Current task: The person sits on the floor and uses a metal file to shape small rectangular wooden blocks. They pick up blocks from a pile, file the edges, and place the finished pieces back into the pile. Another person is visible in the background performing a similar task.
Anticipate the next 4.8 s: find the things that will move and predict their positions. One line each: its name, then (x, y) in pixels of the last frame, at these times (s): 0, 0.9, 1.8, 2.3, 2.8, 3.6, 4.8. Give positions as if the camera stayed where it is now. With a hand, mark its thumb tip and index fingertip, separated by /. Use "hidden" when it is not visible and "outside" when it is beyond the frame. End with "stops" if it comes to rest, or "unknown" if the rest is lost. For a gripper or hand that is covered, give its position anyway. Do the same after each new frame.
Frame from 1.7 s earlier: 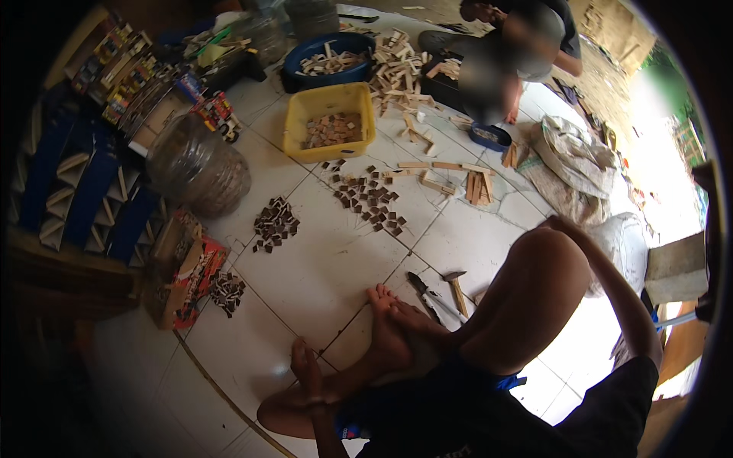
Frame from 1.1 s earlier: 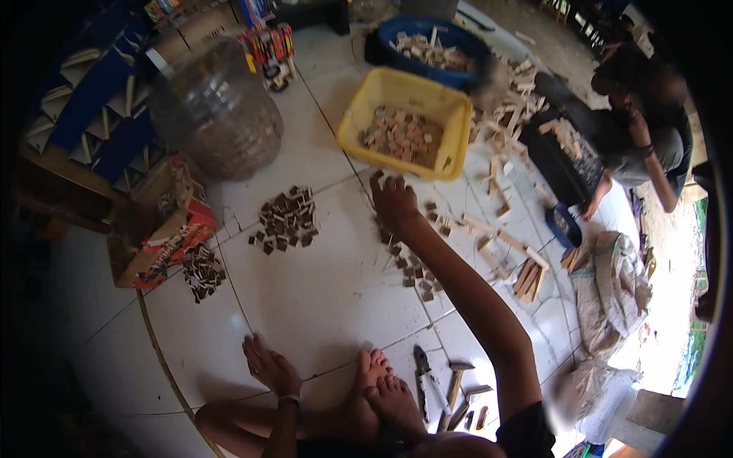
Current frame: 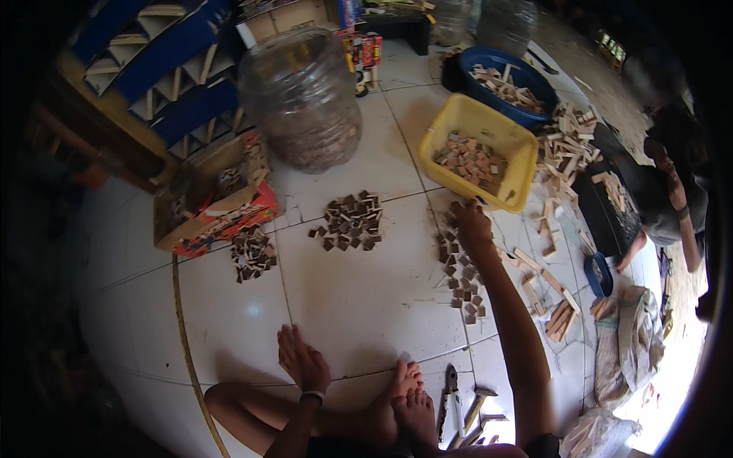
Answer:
bunch of small brown wooden squares: (460, 269) (460, 269) (460, 269) (460, 276) (463, 283) (455, 296) (446, 302)
right hand: (458, 219)/(452, 203) (467, 220)/(466, 216) (464, 242)/(470, 223) (445, 248)/(451, 222) (450, 280)/(434, 262) (458, 253)/(457, 239) (464, 268)/(455, 265)

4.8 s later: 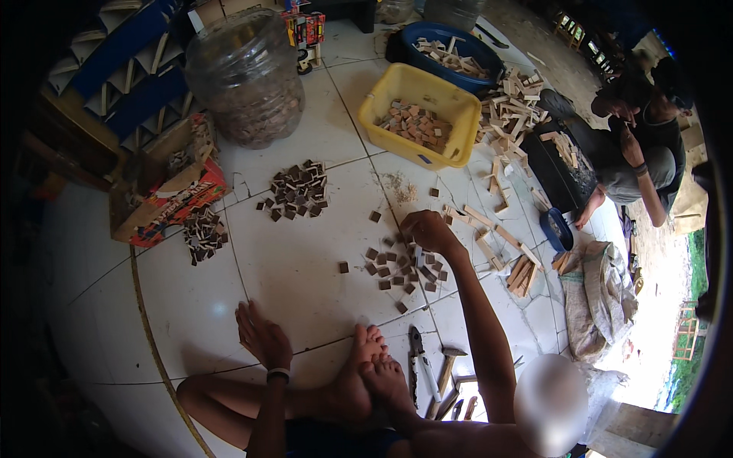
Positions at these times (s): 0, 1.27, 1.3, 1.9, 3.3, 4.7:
bunch of small brown wooden squares: (401, 263) (389, 278) (386, 283) (388, 289) (369, 291) (350, 290)
right hand: (415, 228)/(406, 225) (407, 265)/(403, 255) (401, 273)/(396, 265) (444, 247)/(446, 235) (402, 304)/(402, 285) (371, 248)/(362, 219)

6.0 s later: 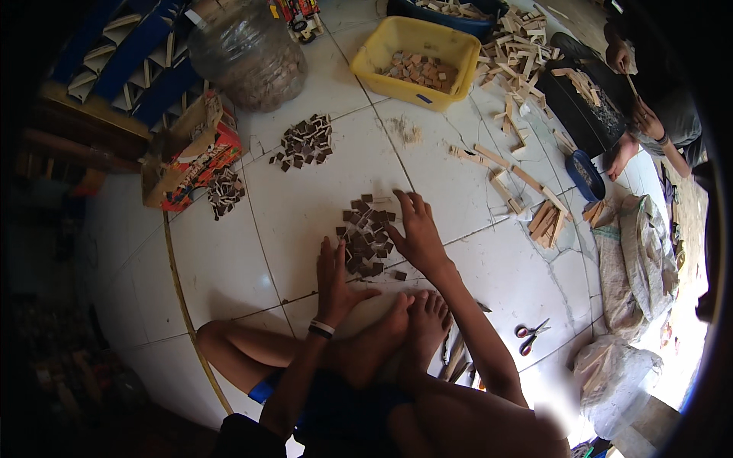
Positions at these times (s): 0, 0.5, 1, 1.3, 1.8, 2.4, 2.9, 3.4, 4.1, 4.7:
bunch of small brown wooden squares: (366, 237) (360, 250) (374, 249) (372, 256) (363, 253) (355, 267) (366, 273) stops
black-jawed cutting pliers: (440, 306) (440, 306) (440, 306) (440, 306) (440, 306) (440, 306) (440, 306) (459, 312) (417, 291) (408, 290)
small brown wooden square with pin: hidden hidden hidden hidden hidden hidden (331, 259) (325, 263) (368, 241) (384, 246)
left hand: (381, 292)/(338, 238) (388, 270)/(347, 230) (382, 278)/(354, 218) (386, 278)/(369, 234) (383, 286)/(341, 239) (366, 295)/(324, 258) (337, 266)/(328, 253) (327, 272)/(324, 260) (365, 244)/(369, 237) (377, 246)/(384, 248)
right hand: (389, 227)/(396, 192) (356, 231)/(357, 231) (423, 256)/(425, 233) (388, 253)/(384, 237) (382, 211)/(378, 196) (416, 240)/(406, 229) (436, 346)/(469, 312) (451, 343)/(468, 314) (413, 323)/(424, 285) (409, 328)/(414, 284)

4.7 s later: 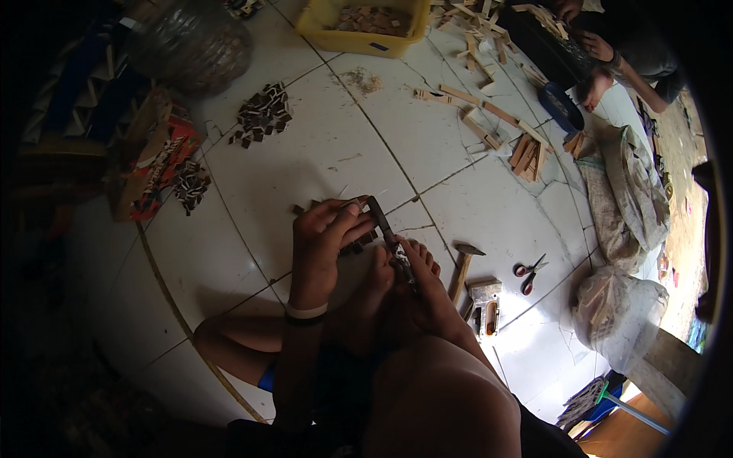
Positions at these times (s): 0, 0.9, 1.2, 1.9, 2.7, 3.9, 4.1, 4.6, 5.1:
black-jawed cutting pliers: (392, 242) (392, 242) (393, 240) (363, 230) (385, 208) (361, 232) (358, 232) (351, 227) (354, 234)
small brown wooden square with pin: (361, 202) (363, 204) (363, 204) (310, 200) (266, 208) (274, 211) (270, 210) (270, 200) (276, 217)
left hand: (352, 203)/(360, 204) (359, 202)/(363, 206) (359, 203)/(365, 206) (316, 208)/(308, 179) (260, 216)/(281, 205) (273, 220)/(293, 207) (268, 221)/(290, 205) (263, 211)/(285, 191) (282, 236)/(303, 199)
right hand: (403, 283)/(400, 237) (403, 289)/(400, 238) (400, 290)/(398, 238) (377, 289)/(370, 237) (399, 254)/(387, 197) (385, 265)/(365, 223) (382, 267)/(365, 222) (376, 262)/(357, 216) (389, 278)/(375, 236)

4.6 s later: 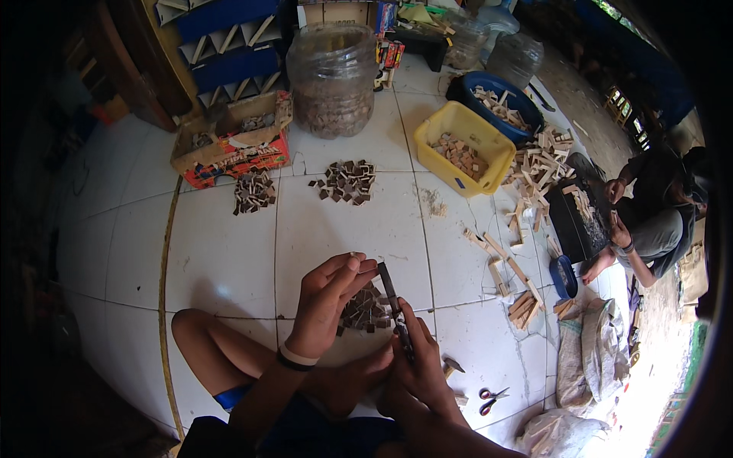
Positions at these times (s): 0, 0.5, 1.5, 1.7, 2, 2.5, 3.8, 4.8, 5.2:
black-jawed cutting pliers: (395, 307) (379, 315) (379, 315) (379, 313) (368, 317) (382, 317) (390, 321) (433, 313) (430, 314)
small brown wooden square with pin: (354, 255) (352, 270) (349, 275) (358, 268) (352, 272) (347, 283) (367, 294) hidden hidden
left hand: (352, 261)/(363, 255) (354, 286)/(376, 269) (355, 292)/(371, 275) (359, 285)/(373, 274) (343, 278)/(363, 273) (340, 289)/(357, 282) (362, 306)/(375, 286) (333, 220)/(336, 221) (334, 284)/(333, 271)
right hand: (397, 341)/(404, 301) (388, 361)/(392, 324) (393, 347)/(387, 309) (382, 351)/(382, 311) (374, 358)/(375, 319) (380, 361)/(385, 315) (372, 357)/(400, 330) (421, 335)/(415, 334) (416, 337)/(413, 333)

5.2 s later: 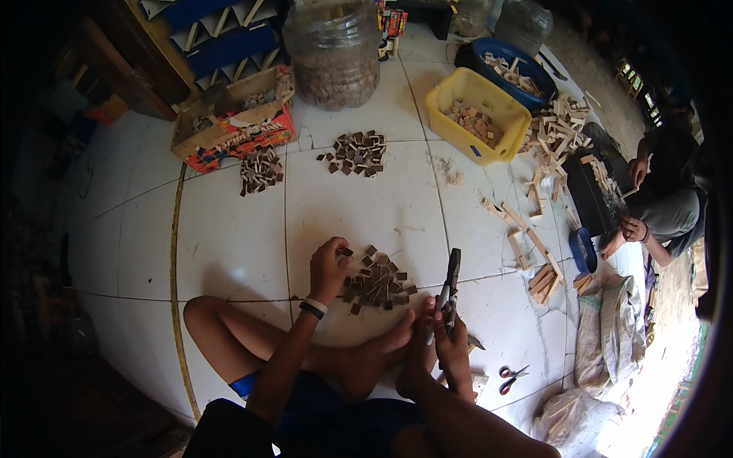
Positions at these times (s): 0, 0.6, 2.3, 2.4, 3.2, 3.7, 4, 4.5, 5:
black-jawed cutting pliers: (449, 289) (425, 290) (424, 286) (422, 288) (422, 295) (416, 295) (420, 298) (413, 306) (403, 322)
small brown wooden square with pin: (345, 252) (386, 256) (397, 252) (396, 253) (370, 249) (371, 254) (372, 250) (374, 265) (372, 281)
left hand: (348, 260)/(347, 246) (385, 259)/(386, 250) (396, 259)/(401, 238) (397, 261)/(399, 241) (370, 256)/(378, 253) (372, 260)/(379, 258) (373, 255)/(382, 254) (369, 278)/(399, 259) (374, 291)/(402, 275)
right hand: (435, 314)/(432, 310) (417, 322)/(424, 305) (422, 316)/(435, 286) (419, 313)/(433, 278) (424, 327)/(426, 288) (419, 323)/(423, 288) (421, 332)/(423, 290) (410, 341)/(412, 311) (403, 359)/(399, 336)

